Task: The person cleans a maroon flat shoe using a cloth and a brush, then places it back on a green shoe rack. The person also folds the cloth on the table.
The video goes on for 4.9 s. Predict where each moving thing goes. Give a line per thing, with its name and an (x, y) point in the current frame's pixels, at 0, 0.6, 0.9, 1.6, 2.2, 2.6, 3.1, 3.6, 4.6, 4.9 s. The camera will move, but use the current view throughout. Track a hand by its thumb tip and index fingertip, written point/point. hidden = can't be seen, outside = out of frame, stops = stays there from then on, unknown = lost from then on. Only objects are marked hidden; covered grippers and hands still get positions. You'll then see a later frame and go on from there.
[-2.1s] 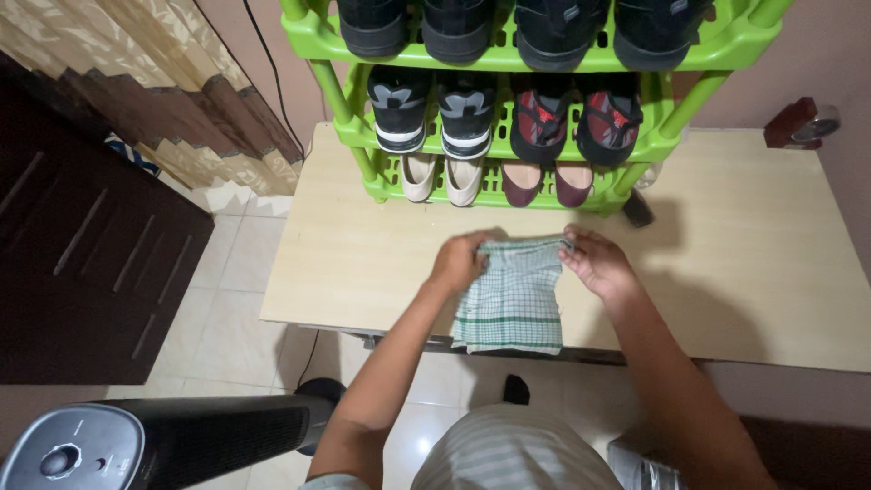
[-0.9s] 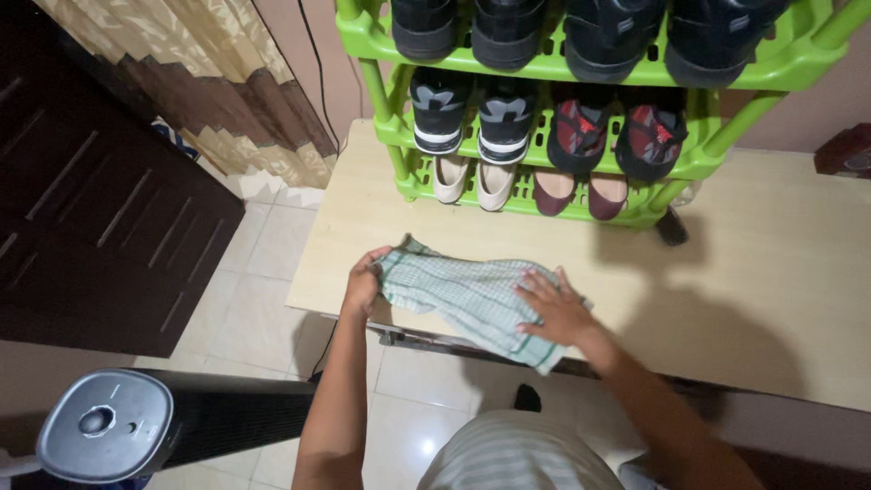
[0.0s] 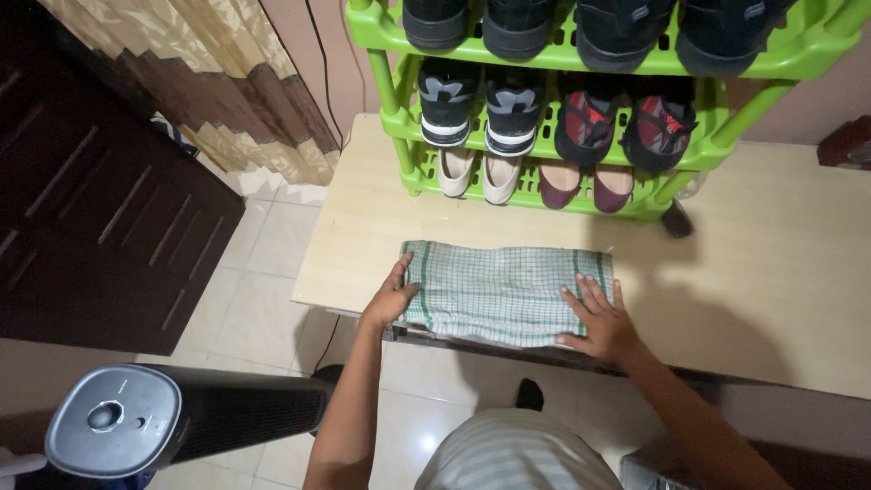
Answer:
green and white checkered cloth: (504, 293) (546, 299) (541, 286) (554, 293) (492, 294) (492, 306) (508, 276) (508, 214) (506, 300) (506, 306)
left hand: (418, 288)/(411, 254) (513, 292)/(509, 235) (588, 321)/(587, 255) (530, 298)/(527, 294) (470, 318)/(452, 320) (477, 324)/(471, 329) (460, 252)/(452, 236) (472, 190)/(468, 168) (482, 361)/(478, 342) (472, 358)/(481, 333)
right hand: (558, 340)/(568, 288) (557, 282)/(519, 270) (595, 268)/(572, 262) (569, 262)/(541, 262) (500, 263)/(498, 238) (493, 276)/(494, 262) (552, 236)/(548, 214) (564, 191)/(566, 176) (558, 347)/(563, 335) (554, 358)/(551, 334)

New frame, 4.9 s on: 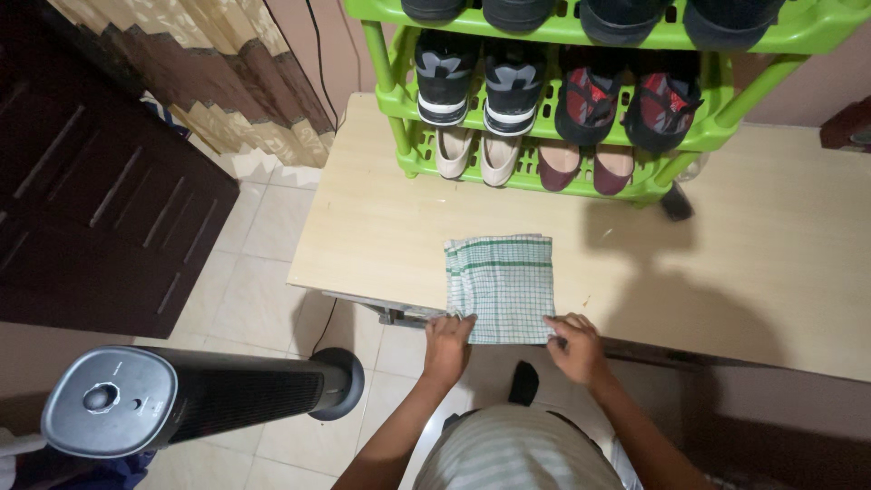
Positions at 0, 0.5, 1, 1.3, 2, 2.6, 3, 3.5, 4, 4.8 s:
green and white checkered cloth: (501, 289) (512, 266) (509, 262) (517, 219) (513, 255) (509, 257) (512, 257) (518, 259) (513, 273) (532, 221)
left hand: (466, 341)/(475, 316) (469, 266)/(469, 262) (475, 215)/(477, 214) (472, 248)/(479, 239) (469, 244)/(462, 241) (507, 262)/(498, 231) (486, 257)/(463, 225) (510, 254)/(509, 228) (517, 266)/(520, 252) (508, 245)/(518, 215)
right hand: (548, 340)/(546, 316) (565, 268)/(558, 265) (563, 216)/(564, 220) (572, 246)/(565, 242) (555, 244)/(558, 247) (515, 261)/(525, 232) (543, 257)/(562, 232) (517, 284)/(513, 290) (531, 268)/(526, 270) (556, 244)/(556, 230)

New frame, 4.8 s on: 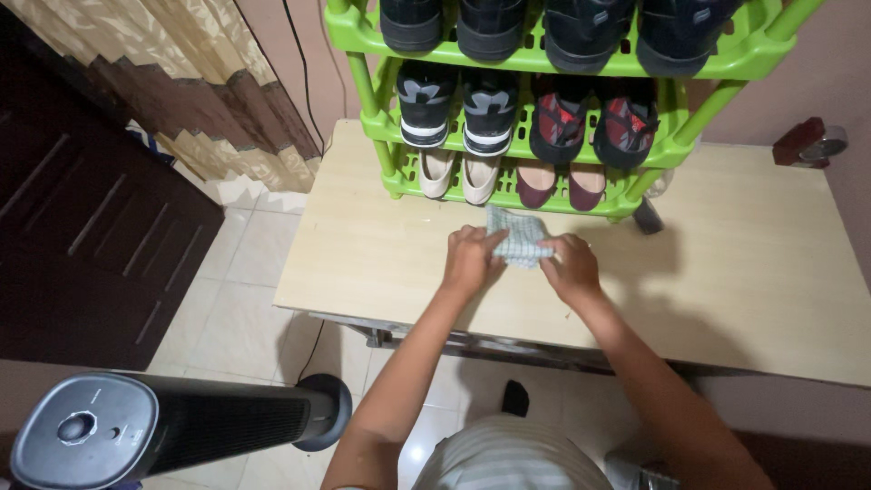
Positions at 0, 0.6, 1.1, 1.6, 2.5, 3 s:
green and white checkered cloth: (517, 240) (516, 287) (515, 299) (518, 307) (561, 280) (454, 264)
left hand: (496, 263)/(504, 234) (504, 305)/(508, 292) (509, 323)/(504, 291) (504, 321)/(492, 292) (478, 324)/(464, 298) (448, 335)/(432, 307)
right hand: (541, 261)/(541, 248) (534, 302)/(548, 286) (542, 304)/(541, 290) (532, 308)/(547, 288) (543, 292)/(568, 261) (447, 284)/(442, 258)

